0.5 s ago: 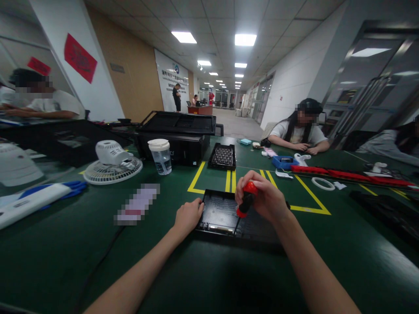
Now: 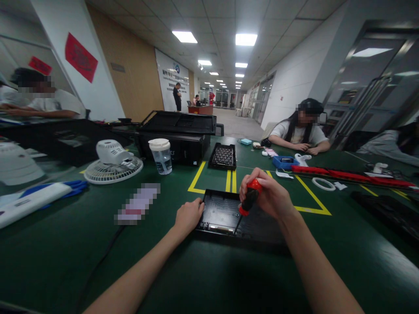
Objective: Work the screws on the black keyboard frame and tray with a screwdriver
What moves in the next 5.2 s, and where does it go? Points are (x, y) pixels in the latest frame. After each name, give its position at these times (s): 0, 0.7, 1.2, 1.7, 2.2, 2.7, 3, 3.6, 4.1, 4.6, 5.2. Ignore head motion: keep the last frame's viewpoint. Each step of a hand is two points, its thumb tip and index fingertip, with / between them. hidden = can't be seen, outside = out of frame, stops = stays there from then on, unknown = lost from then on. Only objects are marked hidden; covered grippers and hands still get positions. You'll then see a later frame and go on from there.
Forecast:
right hand: (258, 180)/(253, 182) (258, 182)/(252, 183) (256, 184)/(253, 183) (256, 184)/(255, 185) (255, 184)/(256, 187) (254, 184)/(256, 187) (254, 183)/(258, 188) (252, 183)/(259, 189) (251, 181)/(259, 189) (250, 179)/(258, 188) (250, 179)/(262, 190)

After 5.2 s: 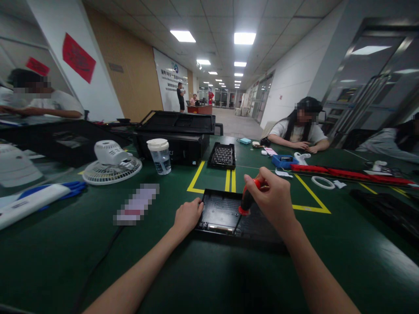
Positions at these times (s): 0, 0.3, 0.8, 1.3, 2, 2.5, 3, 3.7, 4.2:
right hand: (247, 178)/(259, 189) (247, 178)/(259, 190) (246, 179)/(258, 192) (246, 180)/(256, 192) (241, 184)/(233, 184) (249, 181)/(249, 195) (254, 182)/(246, 191) (254, 181)/(245, 188) (256, 181)/(247, 187)

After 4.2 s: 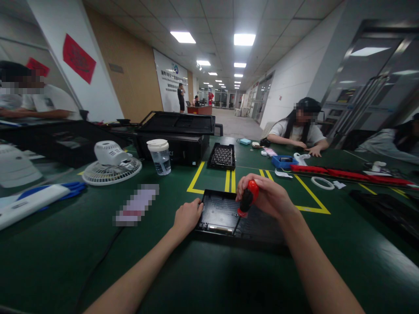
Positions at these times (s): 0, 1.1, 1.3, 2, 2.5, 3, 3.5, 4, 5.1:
right hand: (256, 181)/(247, 187) (257, 185)/(248, 187) (256, 185)/(248, 186) (255, 185)/(248, 185) (253, 185)/(250, 186) (252, 184)/(253, 187) (251, 185)/(254, 187) (249, 185)/(254, 188) (244, 183)/(252, 189)

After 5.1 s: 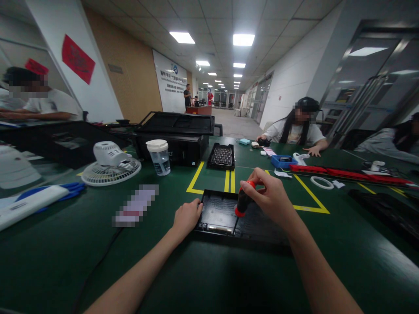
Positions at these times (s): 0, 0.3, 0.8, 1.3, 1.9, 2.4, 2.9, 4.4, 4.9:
right hand: (242, 182)/(250, 189) (243, 181)/(253, 189) (243, 179)/(256, 189) (242, 180)/(258, 191) (243, 181)/(250, 188) (240, 184)/(231, 181) (242, 185)/(246, 192) (246, 185)/(238, 190) (248, 184)/(241, 187)

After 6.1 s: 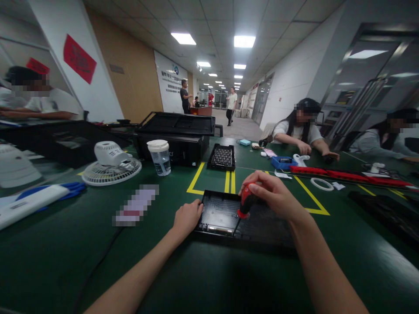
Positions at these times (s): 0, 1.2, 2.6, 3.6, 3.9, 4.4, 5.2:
right hand: (251, 186)/(249, 187) (244, 187)/(251, 191) (244, 182)/(257, 193) (245, 180)/(259, 191) (244, 181)/(253, 191) (243, 179)/(236, 189) (252, 184)/(245, 190)

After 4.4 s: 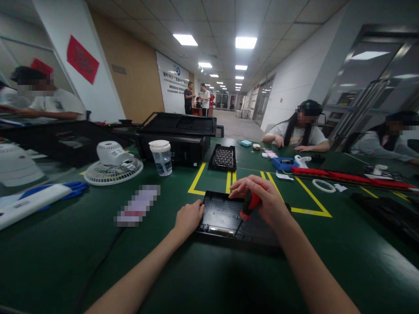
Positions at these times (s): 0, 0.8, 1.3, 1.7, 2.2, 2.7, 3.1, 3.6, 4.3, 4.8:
right hand: (247, 181)/(240, 191) (257, 185)/(249, 192) (252, 189)/(243, 194) (253, 188)/(245, 191) (252, 187)/(245, 188) (251, 187)/(246, 189) (249, 189)/(247, 191) (248, 189)/(250, 193) (248, 190)/(255, 194) (248, 189)/(256, 194)

